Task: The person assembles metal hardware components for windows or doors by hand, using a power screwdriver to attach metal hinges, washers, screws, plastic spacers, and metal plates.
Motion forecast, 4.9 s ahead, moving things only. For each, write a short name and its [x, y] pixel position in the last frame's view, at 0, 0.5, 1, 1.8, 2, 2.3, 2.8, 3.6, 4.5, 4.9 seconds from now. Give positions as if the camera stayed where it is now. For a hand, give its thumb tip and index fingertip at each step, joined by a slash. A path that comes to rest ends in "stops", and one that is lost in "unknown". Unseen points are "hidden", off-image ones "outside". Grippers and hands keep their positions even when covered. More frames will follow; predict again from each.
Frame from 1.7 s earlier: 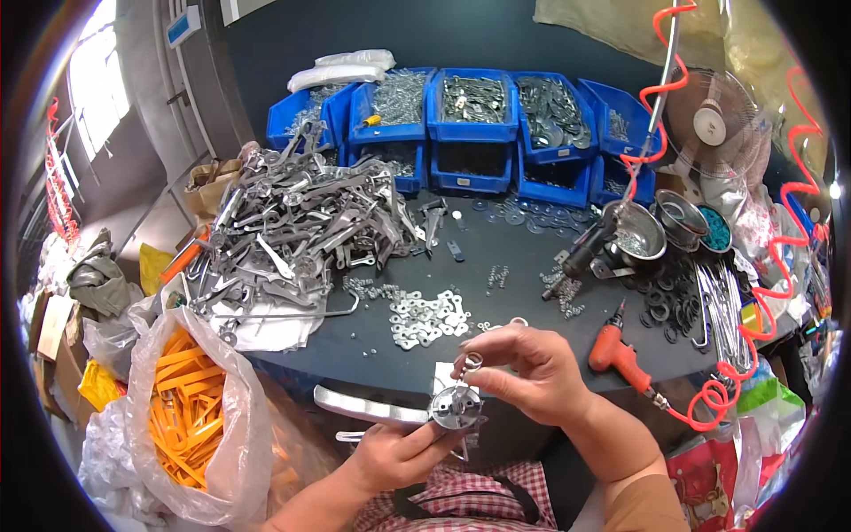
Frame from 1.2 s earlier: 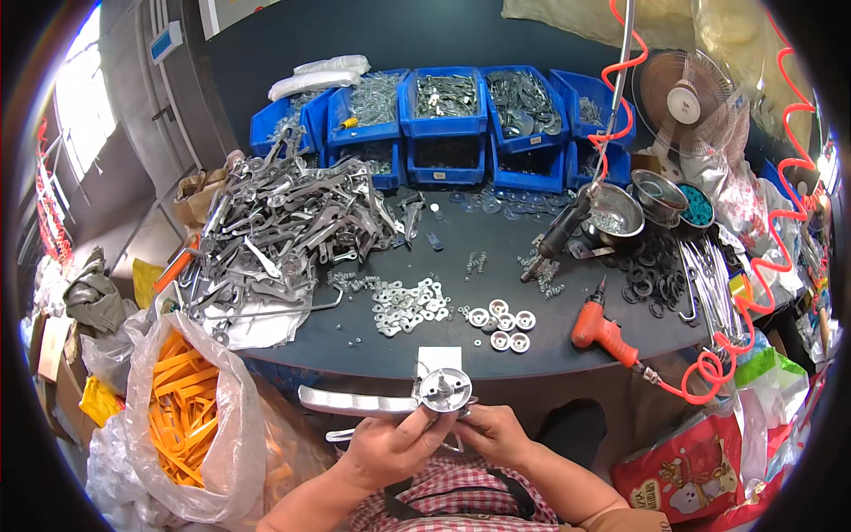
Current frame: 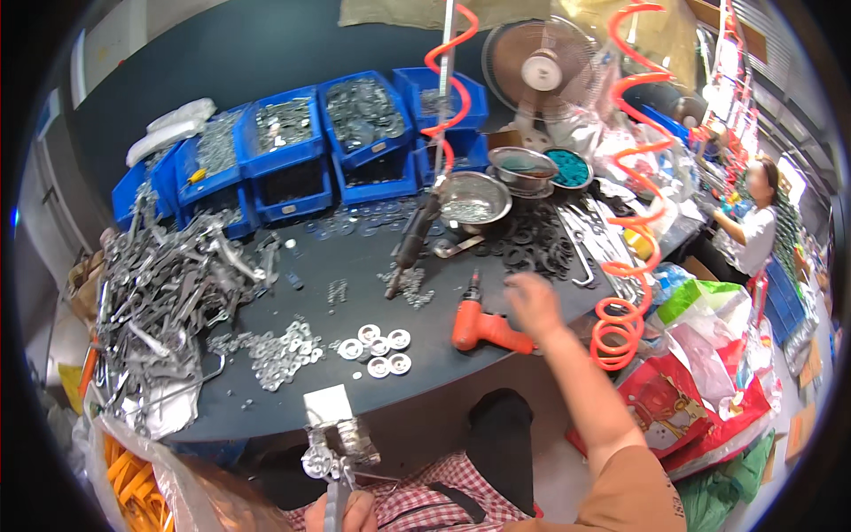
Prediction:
orange caulking gun frame: hidden hidden hidden hidden hidden [129, 480] [299, 463] [312, 474] [251, 428] [259, 439]
black plastic ring: hidden hidden [488, 358] [448, 400] [439, 415] [377, 447] [339, 442] stops
left hand: [370, 510]/[369, 498] [325, 516]/[327, 501] [159, 492]/[150, 479] [159, 490]/[152, 486] [165, 491]/[148, 477] [125, 503]/[111, 496] [280, 504]/[284, 499] [284, 493]/[314, 504] [242, 466]/[262, 475] [259, 478]/[275, 485]
right hand: [501, 299]/[502, 289] [543, 267]/[547, 259] [507, 351]/[483, 341] [464, 379]/[429, 393] [464, 390]/[422, 408] [373, 463]/[369, 431] [331, 462]/[341, 423] [352, 464]/[333, 424] [340, 461]/[350, 426] [333, 460]/[352, 431]

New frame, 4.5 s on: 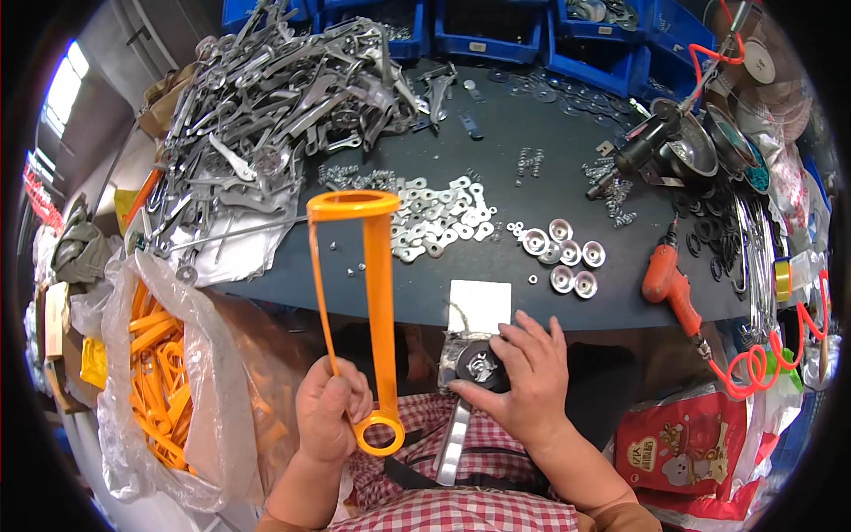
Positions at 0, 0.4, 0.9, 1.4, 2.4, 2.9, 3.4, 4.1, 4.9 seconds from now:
orange caulking gun frame: [362, 319] [386, 335] [300, 348] [593, 365] [423, 346] [410, 339] [411, 348] [438, 356] [373, 327]
black plastic ring: [480, 366] [476, 366] [471, 365] [462, 366] hidden hidden hidden hidden hidden
flat metal disc: hidden hidden hidden hidden [650, 175] [636, 170] [657, 202] [478, 371] [478, 372]
left hand: [331, 380]/[352, 390] [349, 399]/[363, 403] [334, 431]/[340, 419] [462, 406]/[442, 391] [448, 384]/[437, 339] [445, 387]/[435, 341] [443, 388]/[432, 335] [469, 400]/[459, 342] [375, 329]/[370, 295]
right hand: [461, 385]/[498, 346] [453, 382]/[495, 351] [457, 389]/[490, 340] [450, 388]/[483, 338] [640, 203]/[638, 194] [639, 185]/[643, 179] [660, 190]/[650, 209] [483, 354]/[491, 366] [678, 304]/[693, 278]

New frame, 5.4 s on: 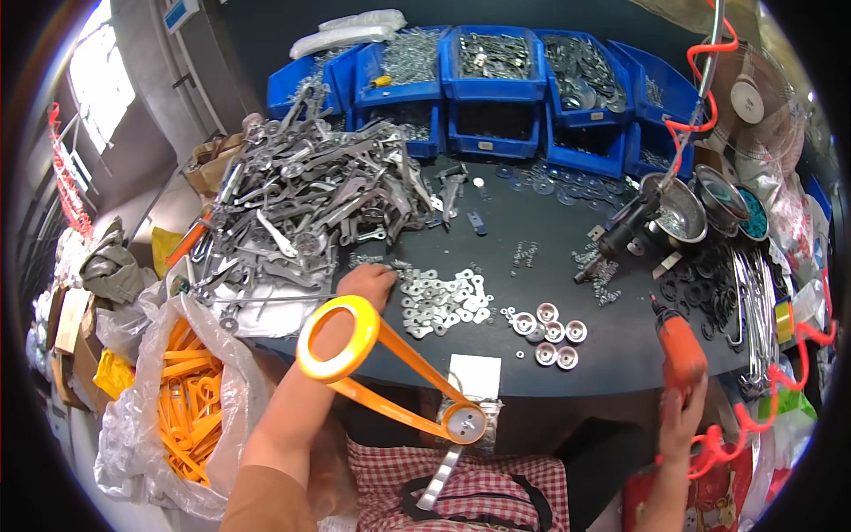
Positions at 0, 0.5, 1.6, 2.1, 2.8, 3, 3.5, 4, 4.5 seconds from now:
orange caulking gun frame: [386, 376] [386, 376] [356, 390] [338, 428] [348, 454] [364, 459] [376, 441] [378, 405] [505, 385]
red pneumatic screwdriver: [681, 351] [546, 462] [535, 452] [503, 395] [552, 405] [599, 395] [497, 412] [467, 410] [646, 404]
small screw: hidden [477, 363] [476, 332] hidden hidden hidden hidden hidden hidden
left hand: [388, 284]/[391, 277] [453, 338]/[458, 331] [419, 403]/[433, 384] [453, 428]/[457, 397] [451, 421]/[453, 406] [452, 421]/[453, 408] [453, 424]/[461, 409] [469, 411]/[476, 392] [383, 336]/[384, 328]
right hand: [665, 387]/[678, 362] [512, 470]/[522, 448] [493, 452]/[500, 447] [473, 430]/[497, 386] [512, 440]/[524, 399] [593, 436]/[578, 401] [539, 430]/[555, 418] [506, 452]/[541, 432] [624, 444]/[620, 411]

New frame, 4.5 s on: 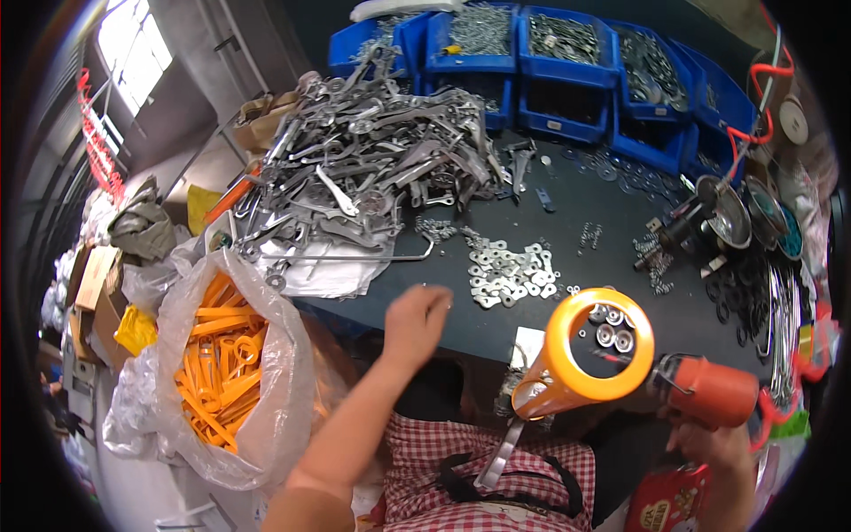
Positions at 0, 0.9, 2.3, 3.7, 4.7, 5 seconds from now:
silver caulking gun handle with rod: [519, 418] [519, 418] [519, 418] [519, 418] [570, 441] [516, 474]
orange caulking gun frame: [574, 362] [574, 362] [423, 428] [432, 412] [509, 366] [454, 510]
red pneumatic screwdriver: [702, 391] [641, 447] [551, 415] [705, 342] stops
round metal plunger cup: hidden hidden hidden [615, 361] [567, 413] [562, 493]
small screw: [425, 286] [564, 352] hidden hidden hidden hidden
left hand: [446, 303]/[447, 295] [553, 344]/[552, 329] [511, 364]/[537, 376] [523, 431]/[507, 377] [541, 444]/[531, 316] unknown
right hand: [679, 429]/[677, 397] [594, 475]/[599, 443] [586, 442]/[608, 427] [603, 381]/[615, 356] [551, 414]/[563, 382] [546, 454]/[539, 423]

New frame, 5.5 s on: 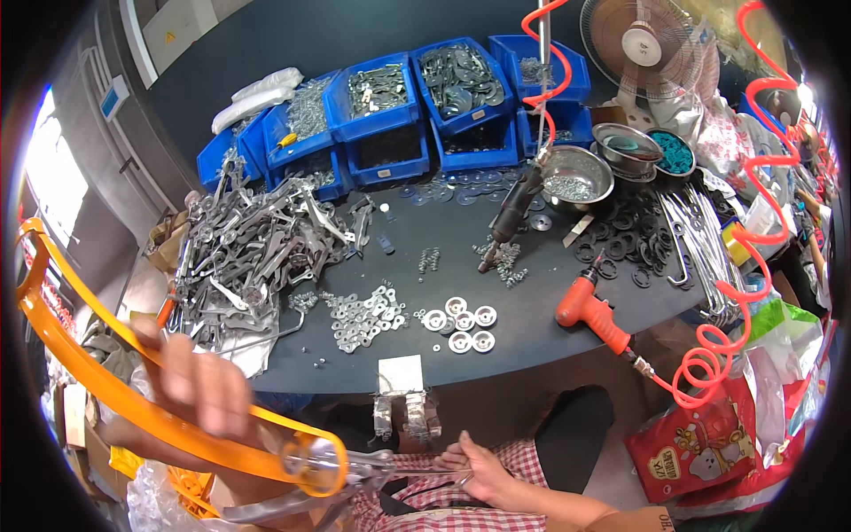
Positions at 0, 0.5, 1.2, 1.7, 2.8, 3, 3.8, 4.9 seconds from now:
silver caulking gun handle with rod: [359, 471] [367, 462] [370, 443] [367, 443] [388, 445] [390, 452] [387, 456] [360, 410]
orange caulking gun frame: [166, 392] [276, 425] [366, 378] [364, 363] [359, 385] [365, 403] [353, 434] [237, 430]
black pneumatic screwdriver: [515, 209] [515, 209] [343, 153] [135, 250] [361, 224] [394, 237] [399, 238] [417, 248]
round metal plunger cup: [308, 462] [370, 441] [364, 363] [360, 338] [349, 379] [360, 403] [350, 438] [160, 445]
left hand: [124, 415]/[156, 306] [321, 466]/[322, 405] [387, 417]/[385, 359] [391, 400]/[383, 359] [410, 409]/[392, 379] [412, 409]/[396, 387] [409, 420]/[391, 392] [240, 437]/[239, 406]
right hand: [469, 435]/[448, 450] [504, 311]/[502, 307] [402, 71]/[387, 26] [147, 179]/[177, 104] [368, 184]/[381, 153] [402, 223]/[416, 202] [410, 262]/[415, 231] [362, 426]/[353, 404]

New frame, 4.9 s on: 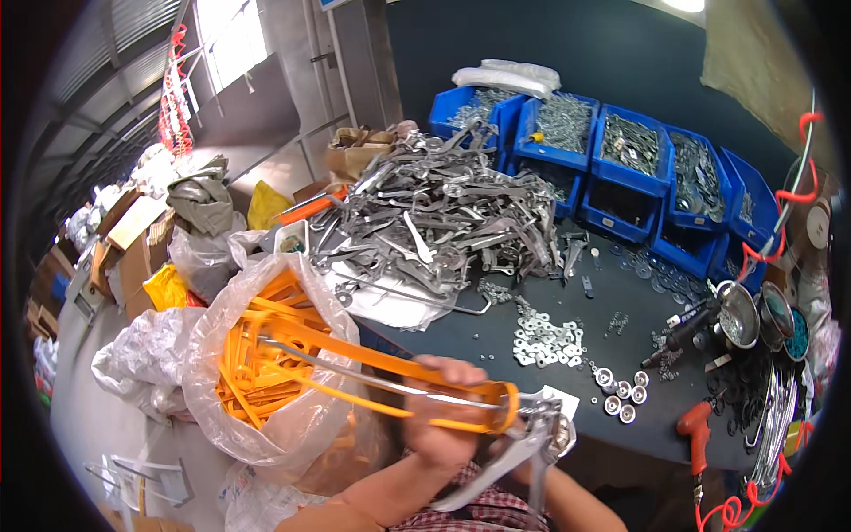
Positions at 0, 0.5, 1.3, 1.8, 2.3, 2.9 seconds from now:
silver caulking gun handle with rod: [543, 426] [638, 385] [576, 368] [572, 346] [577, 348] [578, 365]
orange caulking gun frame: [379, 376] [579, 474] [548, 460] [541, 440] [540, 447] [539, 459]
clear plastic sleeve bag: [396, 306] [396, 306] [396, 306] [405, 306] [401, 299] [411, 355]
left hand: [429, 406]/[437, 369] [414, 323]/[405, 305] [422, 320]/[413, 297] [400, 305]/[389, 301] [389, 282]/[382, 283] [435, 410]/[427, 403]
right hand: [496, 431]/[494, 406] [647, 415]/[615, 395] [573, 445]/[551, 419] [561, 419]/[543, 394] [557, 417]/[544, 394] [553, 438]/[540, 405]

